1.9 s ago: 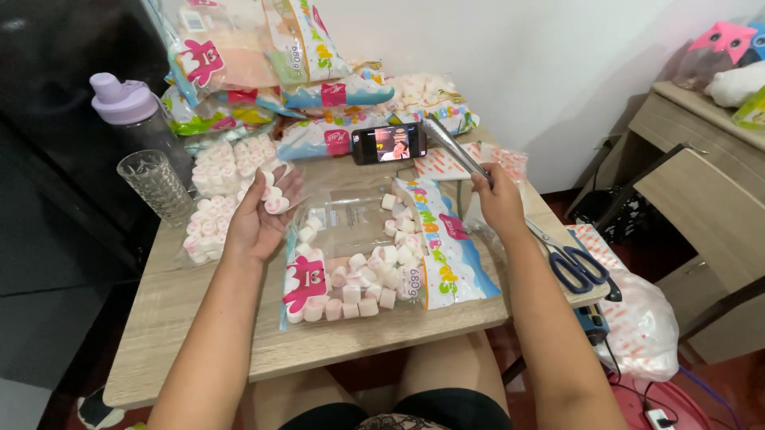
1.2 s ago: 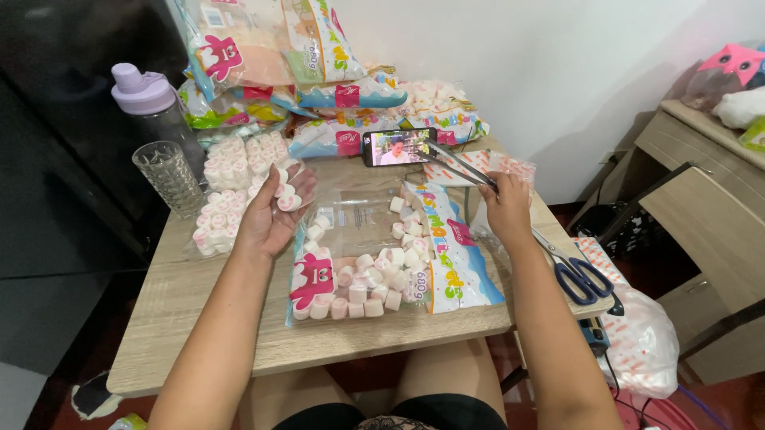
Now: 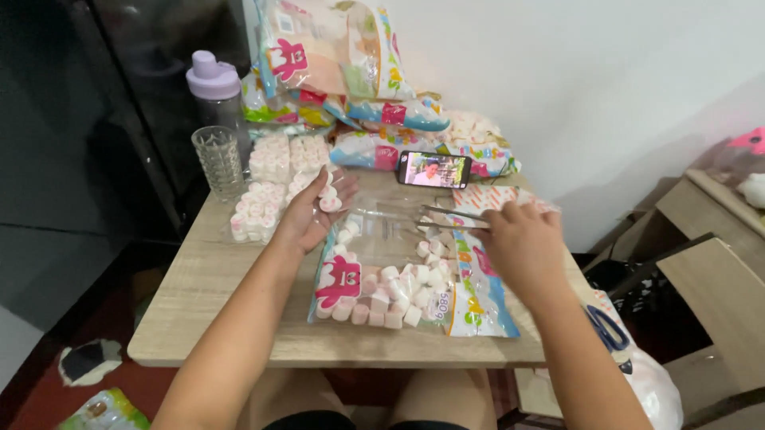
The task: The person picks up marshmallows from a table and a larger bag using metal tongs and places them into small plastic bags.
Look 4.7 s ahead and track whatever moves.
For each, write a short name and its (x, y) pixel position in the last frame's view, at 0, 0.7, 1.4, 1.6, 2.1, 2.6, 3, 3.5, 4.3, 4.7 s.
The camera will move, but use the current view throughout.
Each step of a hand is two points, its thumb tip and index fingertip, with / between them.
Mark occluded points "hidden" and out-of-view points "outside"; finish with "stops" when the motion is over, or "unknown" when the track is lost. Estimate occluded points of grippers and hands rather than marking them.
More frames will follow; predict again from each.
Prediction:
metal tongs: (459, 221) (497, 174) (422, 204) (420, 204) (420, 208) (415, 211) (491, 188) (384, 230) (425, 236) (416, 237)
small clear plastic bag of marshmallows: (331, 192) (338, 200) (357, 207) (355, 206) (359, 209) (358, 208) (331, 188) (336, 191) stops
pink and white marshmallow: hidden (439, 146) (369, 204) (366, 204) (366, 221) (364, 223) (344, 195) (349, 200) stops
pink and white marshmallow: hidden hidden hidden hidden hidden hidden (343, 238) (344, 236) (379, 243) (376, 242)
left hand: (325, 169)/(343, 172) (333, 175)/(350, 174) (360, 203)/(368, 187) (361, 204)/(364, 187) (364, 210)/(365, 190) (365, 216)/(364, 183) (340, 189)/(332, 160) (346, 193)/(339, 165) (349, 196)/(345, 170) (350, 197)/(345, 171)
right hand: (479, 232)/(487, 218) (525, 195)/(530, 181) (453, 210)/(451, 194) (453, 211)/(453, 192) (448, 213)/(443, 198) (445, 212)/(441, 198) (516, 199)/(518, 178) (407, 232)/(406, 217) (456, 240)/(457, 225) (442, 244)/(442, 232)

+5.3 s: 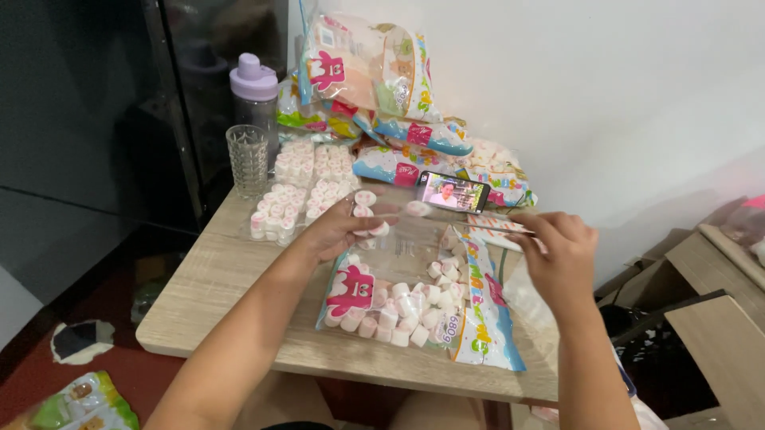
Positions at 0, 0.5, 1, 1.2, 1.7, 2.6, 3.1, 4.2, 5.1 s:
metal tongs: (476, 222) (448, 222) (451, 222) (505, 220) (404, 238) (447, 217) (439, 220) (485, 206) (478, 218)
small clear plastic bag of marshmallows: (374, 215) (381, 218) (374, 215) (343, 191) (349, 196) (379, 220) (377, 224) (367, 209) (367, 210)
pink and white marshmallow: (379, 228) (386, 232) (380, 228) (355, 197) (361, 202) (383, 233) (380, 240) (372, 222) (372, 221)
pink and white marshmallow: (417, 209) (394, 215) (381, 212) (348, 182) (355, 187) (384, 218) (384, 227) (374, 208) (374, 208)
pink and white marshmallow: hidden hidden hidden (366, 243) (367, 242) (402, 207) (386, 210) (369, 192) (369, 191)
left hand: (382, 223)/(383, 193) (384, 228)/(386, 198) (382, 215)/(383, 196) (350, 183)/(345, 169) (356, 186)/(353, 176) (389, 216)/(390, 205) (384, 213)/(386, 216) (371, 192)/(380, 198) (370, 190)/(379, 197)
right hand: (507, 232)/(513, 219) (484, 229)/(485, 214) (476, 227)/(475, 208) (524, 226)/(524, 212) (434, 245)/(431, 232) (480, 231)/(484, 217) (469, 233)/(474, 215) (502, 222)/(513, 206) (496, 234)/(501, 221)

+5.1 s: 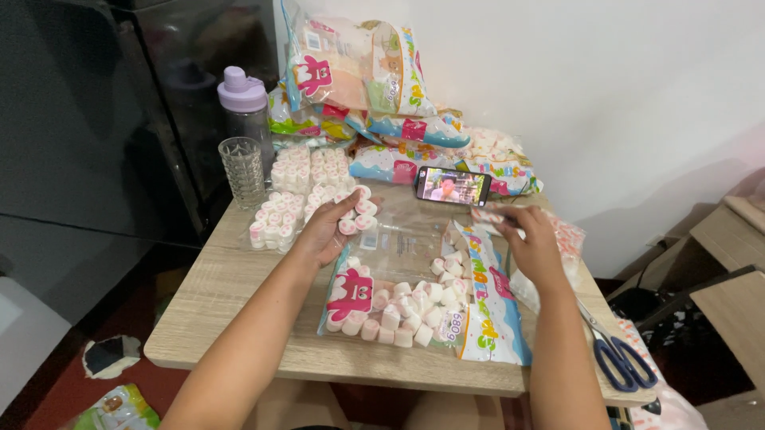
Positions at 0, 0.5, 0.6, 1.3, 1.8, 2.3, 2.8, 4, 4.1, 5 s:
metal tongs: (476, 211) (453, 263) (452, 245) (459, 262) (423, 266) (442, 266) (461, 225) (492, 204) (489, 204) (445, 242)
small clear plastic bag of marshmallows: (360, 211) (357, 213) (357, 211) (358, 208) (360, 210) (358, 210) (358, 209) (358, 209) (360, 212) (378, 232)
pink and white marshmallow: (366, 222) (364, 223) (363, 223) (365, 220) (366, 221) (365, 220) (364, 219) (365, 221) (367, 223) (375, 245)
pink and white marshmallow: (367, 209) (366, 210) (364, 209) (366, 206) (367, 207) (366, 207) (365, 206) (366, 208) (368, 210) (381, 232)
pink and white marshmallow: (362, 192) (362, 194) (360, 194) (361, 191) (362, 193) (361, 192) (360, 190) (361, 192) (363, 195) (381, 215)
pink and white marshmallow: hidden hidden hidden hidden hidden hidden (420, 238) (448, 187) (445, 186) (395, 246)
left hand: (361, 192)/(372, 198) (360, 193)/(370, 199) (358, 191)/(369, 198) (361, 190)/(369, 196) (361, 190)/(371, 197) (359, 190)/(369, 196) (359, 189)/(369, 194) (360, 192)/(370, 197) (362, 193)/(370, 198) (383, 214)/(387, 223)
right hand: (495, 226)/(500, 212) (488, 265)/(478, 250) (488, 251)/(477, 234) (482, 262)/(474, 244) (447, 268)/(436, 251) (476, 269)/(466, 252) (490, 237)/(491, 219) (521, 218)/(522, 206) (519, 219)/(520, 206) (478, 238)/(475, 223)

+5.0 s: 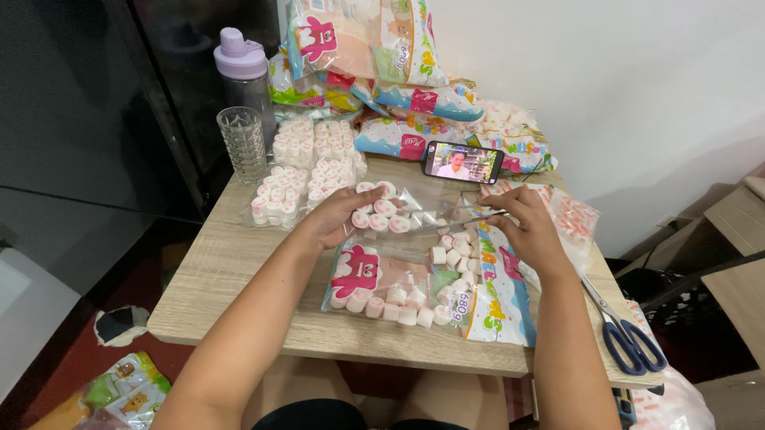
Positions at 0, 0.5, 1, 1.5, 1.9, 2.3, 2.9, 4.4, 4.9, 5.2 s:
metal tongs: (452, 220) (479, 205) (444, 205) (430, 236) (448, 239) (501, 191) (450, 199) (453, 211) (466, 201) (455, 195)
small clear plastic bag of marshmallows: (382, 208) (363, 180) (368, 184) (366, 183) (367, 184) (367, 184) (382, 203) stops
pink and white marshmallow: (399, 223) (382, 185) (388, 190) (387, 190) (387, 190) (388, 190) (402, 198) stops
pink and white marshmallow: hidden hidden hidden (389, 243) (402, 247) (453, 178) (398, 218) (397, 215) stops
left hand: (388, 190)/(392, 199) (355, 159)/(366, 164) (361, 163)/(372, 168) (362, 164)/(372, 168) (361, 162)/(371, 167) (363, 163)/(373, 168) (376, 187)/(378, 190) (375, 184)/(376, 192) stops
right hand: (487, 216)/(484, 200) (509, 212)/(509, 196) (469, 216)/(475, 206) (461, 232)/(457, 222) (475, 236)/(473, 225) (532, 202)/(533, 189) (485, 206)/(488, 189) (493, 211)/(491, 197) (505, 210)/(506, 192) (490, 203)/(494, 189)

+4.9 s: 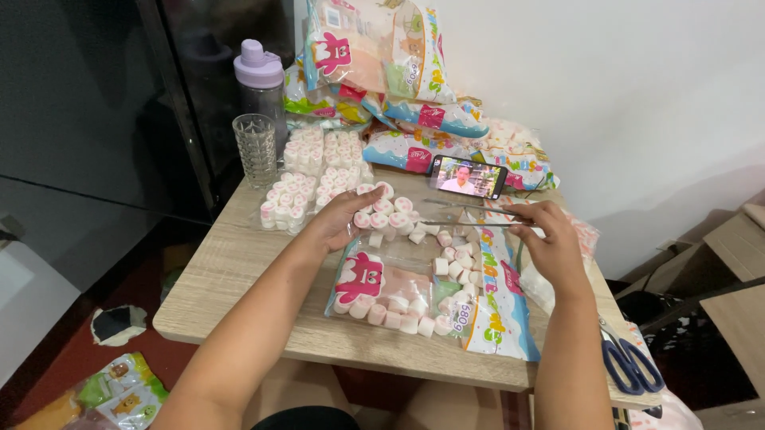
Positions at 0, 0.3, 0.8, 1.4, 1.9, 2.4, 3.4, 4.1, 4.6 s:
metal tongs: (471, 215) (461, 208) (465, 227) (462, 229) (447, 229) (490, 199) (459, 175) (443, 180) (497, 163)
small clear plastic bag of marshmallows: (385, 208) (387, 210) (370, 190) (373, 193) (374, 195) (376, 194) (374, 188) (377, 196) (367, 186)
pink and white marshmallow: (403, 205) (405, 209) (387, 182) (390, 187) (392, 188) (395, 190) hidden hidden hidden
pink and white marshmallow: (398, 220) (400, 223) (387, 198) (389, 202) (392, 204) (394, 206) hidden hidden hidden
pink and white marshmallow: hidden hidden hidden (405, 227) (407, 228) (436, 189) (390, 183) (389, 196) (383, 180)
left hand: (380, 190)/(383, 198) (382, 190)/(386, 200) (366, 170)/(373, 180) (366, 173)/(373, 181) (367, 175)/(374, 182) (366, 176)/(373, 184) (374, 181)/(374, 175) (379, 189)/(377, 182) (372, 179)/(372, 175)
right hand: (510, 225)/(511, 208) (495, 218)/(499, 204) (501, 234)/(499, 221) (491, 236)/(492, 226) (473, 235)/(476, 228) (525, 212)/(529, 199) (506, 180)/(504, 166) (488, 184)/(485, 172) (517, 175)/(520, 154)

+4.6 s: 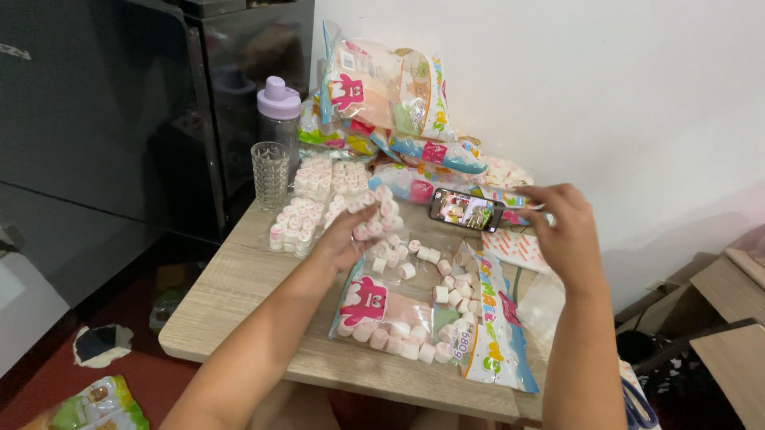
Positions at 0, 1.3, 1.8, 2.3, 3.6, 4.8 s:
metal tongs: (497, 198) (478, 243) (449, 265) (449, 264) (478, 229) (457, 223)
small clear plastic bag of marshmallows: (374, 214) (368, 204) (367, 206) (369, 205) (380, 223) (387, 231)
pink and white marshmallow: (390, 209) (381, 196) (381, 198) (383, 199) (397, 220) hidden
pink and white marshmallow: (406, 270) (406, 270) (410, 269) (411, 268) (425, 229) (403, 219)
left hand: (379, 207)/(379, 204) (361, 197)/(365, 196) (364, 197)/(368, 195) (366, 198)/(369, 196) (380, 217)/(383, 212) (391, 228)/(394, 218)
right hand: (516, 209)/(518, 191) (503, 249)/(503, 233) (481, 267)/(477, 252) (476, 266)/(475, 252) (517, 228)/(516, 214) (495, 219)/(494, 207)

